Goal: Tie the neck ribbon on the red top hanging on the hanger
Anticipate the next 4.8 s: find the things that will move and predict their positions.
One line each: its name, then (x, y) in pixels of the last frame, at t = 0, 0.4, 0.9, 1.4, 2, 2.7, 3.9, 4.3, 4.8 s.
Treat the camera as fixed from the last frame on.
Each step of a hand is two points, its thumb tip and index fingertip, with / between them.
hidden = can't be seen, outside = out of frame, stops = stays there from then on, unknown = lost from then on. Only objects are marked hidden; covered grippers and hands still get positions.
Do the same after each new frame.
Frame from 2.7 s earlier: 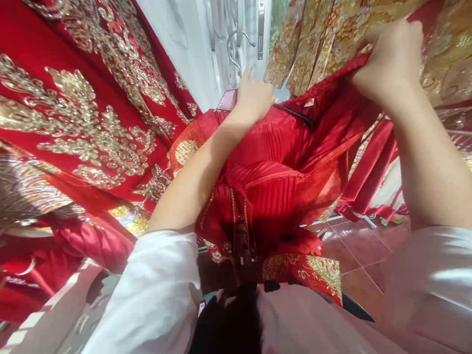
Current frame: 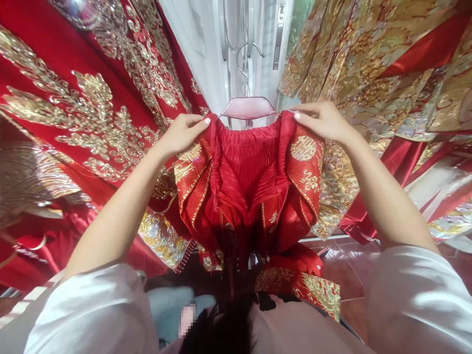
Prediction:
left hand: (213, 119)/(203, 134) (211, 125)/(213, 130) (211, 136)/(212, 127) (210, 118)/(195, 132) (206, 103)/(197, 122) (206, 149)/(204, 134) (246, 224)/(242, 220) (244, 220)/(248, 223) (247, 224)/(249, 233)

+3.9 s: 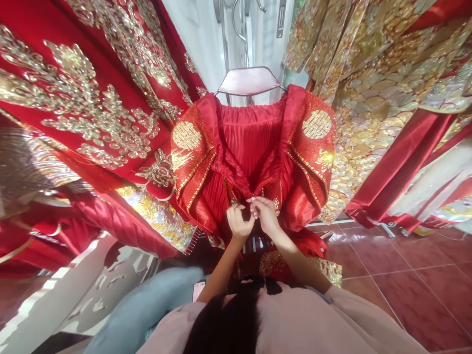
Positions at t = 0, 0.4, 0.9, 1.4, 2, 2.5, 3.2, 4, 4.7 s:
red pleated garment with gold embroidery and drawstring: (252, 167) (251, 166) (253, 168) (254, 168) (249, 164) (251, 166) (253, 170) (247, 170) (250, 178)
left hand: (250, 210)/(246, 206) (248, 206)/(251, 210) (250, 210)/(252, 219) (247, 209)/(247, 217) (260, 192)/(262, 184) (258, 193)/(260, 200) (252, 201)/(255, 209) (172, 133)/(161, 134) (221, 117)/(221, 129)
right hand: (251, 198)/(250, 203) (248, 200)/(250, 203) (251, 183)/(250, 195) (257, 205)/(260, 216) (255, 211)/(254, 220) (260, 204)/(257, 209) (255, 192)/(250, 186) (338, 123)/(333, 119) (253, 155)/(256, 154)

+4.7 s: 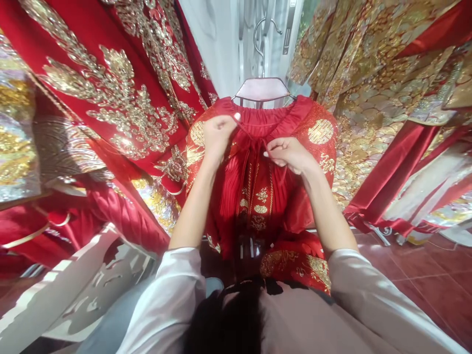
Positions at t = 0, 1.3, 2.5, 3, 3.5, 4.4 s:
left hand: (237, 119)/(236, 129) (244, 140)/(244, 142) (229, 113)/(224, 110) (210, 98)/(197, 119) (224, 94)/(214, 109) (215, 114)/(215, 121)
right hand: (264, 153)/(266, 153) (282, 135)/(286, 140) (317, 113)/(323, 103) (334, 106)/(317, 124) (317, 90)/(315, 109) (314, 105)/(315, 117)

